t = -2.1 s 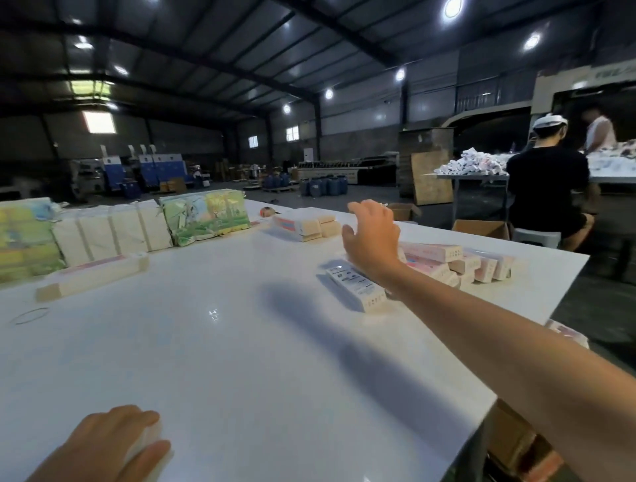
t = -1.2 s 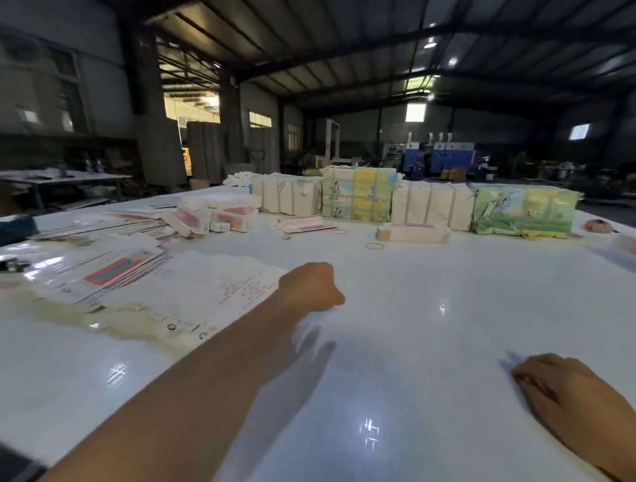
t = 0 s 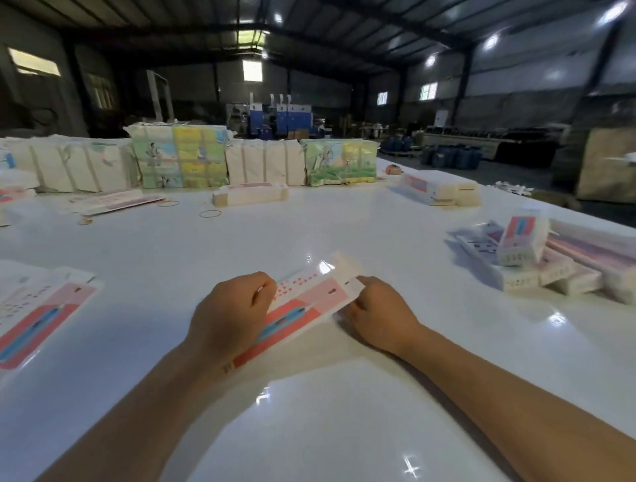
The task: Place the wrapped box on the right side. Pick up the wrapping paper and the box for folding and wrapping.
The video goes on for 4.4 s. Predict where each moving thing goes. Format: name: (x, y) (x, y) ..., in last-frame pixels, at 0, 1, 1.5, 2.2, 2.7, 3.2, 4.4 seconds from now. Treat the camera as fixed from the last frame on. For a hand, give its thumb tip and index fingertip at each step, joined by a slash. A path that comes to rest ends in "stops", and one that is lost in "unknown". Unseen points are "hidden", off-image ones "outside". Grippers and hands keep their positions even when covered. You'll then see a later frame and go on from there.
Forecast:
pink and white toothbrush box: (283, 316) (276, 285) (285, 299) (300, 293) (284, 302) (283, 299) (273, 298)
left hand: (271, 279)/(268, 299) (310, 302)/(283, 263) (322, 317)/(293, 262) (337, 311)/(300, 266) (328, 310)/(295, 266) (326, 308)/(295, 255) (302, 305)/(279, 269)
right hand: (349, 294)/(342, 297) (359, 262)/(349, 256) (347, 268)/(343, 248) (355, 252)/(370, 232) (336, 270)/(329, 258) (359, 258)/(341, 250) (313, 308)/(319, 247)

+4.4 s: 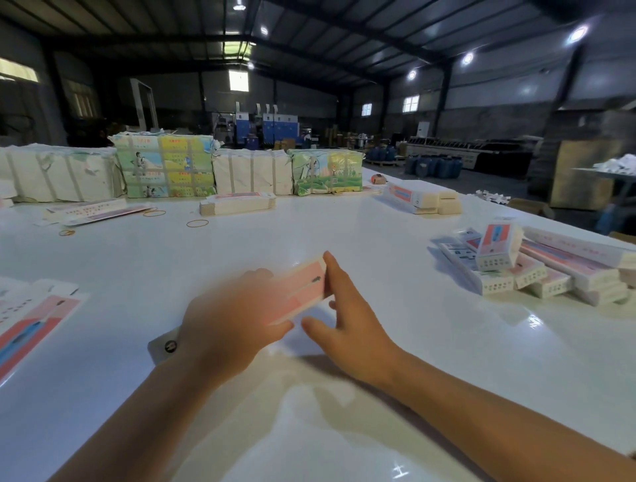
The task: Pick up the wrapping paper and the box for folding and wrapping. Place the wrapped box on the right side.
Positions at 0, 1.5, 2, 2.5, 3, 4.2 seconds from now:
pink and white toothbrush box: (263, 306) (548, 244) stops
pink and white toothbrush box: (22, 333) (22, 333) (22, 333) outside (1, 348) (287, 312)
left hand: (292, 312)/(269, 277) (298, 329)/(308, 304) (292, 327)/(290, 309) (45, 353)/outside (28, 355)/outside (318, 319)/(291, 282)
right hand: (302, 315)/(307, 256) (423, 213)/(414, 210) (349, 311)/(352, 325) unknown

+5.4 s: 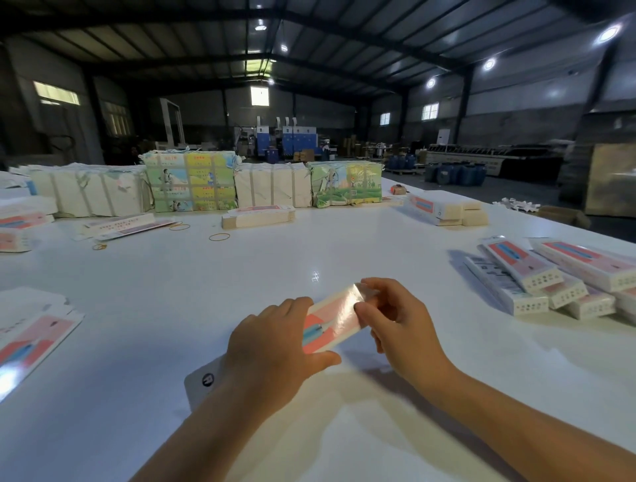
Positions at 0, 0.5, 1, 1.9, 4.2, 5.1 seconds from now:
pink and white toothbrush box: (28, 346) (28, 346) (28, 346) (28, 346) hidden outside
left hand: (343, 352)/(309, 299) (348, 338)/(309, 292) (349, 341)/(313, 295) (343, 343)/(313, 290) (335, 362)/(335, 339) (61, 352)/outside
right hand: (359, 301)/(355, 287) (358, 295)/(356, 279) (359, 300)/(345, 300) (365, 298)/(343, 295) (491, 208)/(489, 192) unknown

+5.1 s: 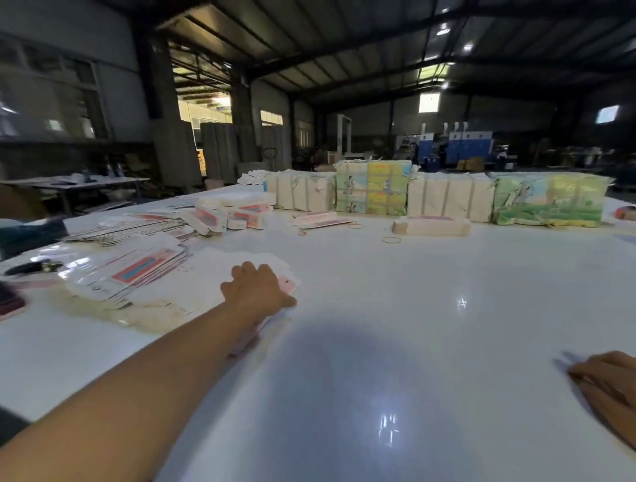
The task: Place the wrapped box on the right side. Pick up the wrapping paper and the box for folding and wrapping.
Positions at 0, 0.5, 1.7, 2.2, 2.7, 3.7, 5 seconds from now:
pink and white toothbrush box: (263, 303) (298, 291) (504, 364) (503, 356) (500, 348) (519, 357) (533, 352)
left hand: (295, 302)/(263, 279) (296, 278)/(285, 261) (537, 377)/(493, 338) (534, 399)/(502, 328) (539, 382)/(498, 314) (572, 391)/(517, 330) (530, 379)/(493, 315)

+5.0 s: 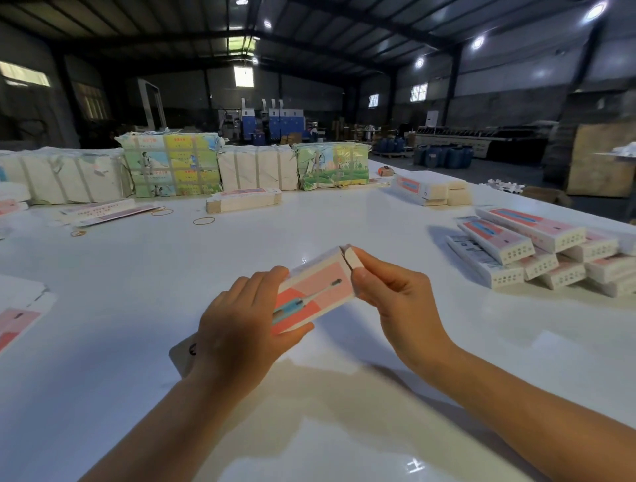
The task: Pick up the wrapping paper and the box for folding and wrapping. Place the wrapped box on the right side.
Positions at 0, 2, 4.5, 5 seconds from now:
pink and white toothbrush box: (283, 308) (281, 311) hidden (565, 220)
pink and white toothbrush box: (15, 323) hidden outside (282, 319)
left hand: (308, 325)/(276, 277) (296, 361)/(283, 293) outside (257, 283)/(265, 288)
right hand: (354, 265)/(340, 249) (328, 310)/(330, 246) (358, 310)/(354, 309) (354, 304)/(352, 307)

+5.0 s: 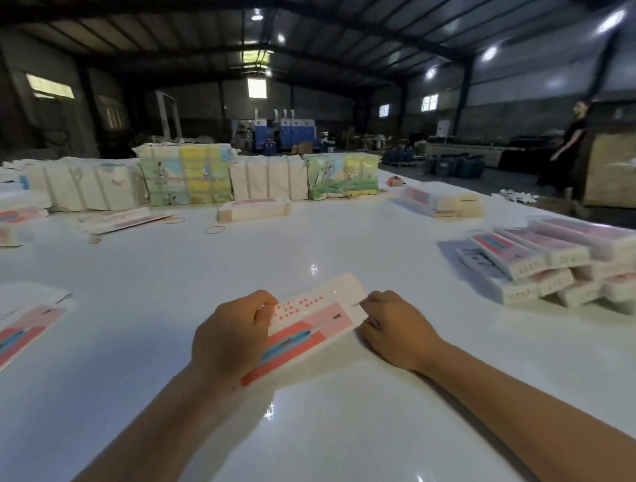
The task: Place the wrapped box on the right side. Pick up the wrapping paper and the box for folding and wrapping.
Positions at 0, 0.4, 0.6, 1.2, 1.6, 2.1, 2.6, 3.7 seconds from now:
pink and white toothbrush box: (288, 333) (297, 335) (299, 325) (293, 327) (286, 305) (302, 312) (305, 321) (303, 319)
left hand: (264, 295)/(272, 300) (276, 302)/(284, 302) (328, 346)/(301, 286) (326, 346)/(306, 302) (308, 327)/(280, 298) (320, 336)/(295, 303) (330, 352)/(299, 304) (323, 347)/(294, 304)
right hand: (362, 318)/(360, 321) (361, 292)/(352, 309) (361, 298)/(350, 311) (362, 318)/(353, 318) (391, 270)/(383, 276) (372, 279)/(371, 252) (373, 283)/(361, 289) (368, 275)/(349, 272)

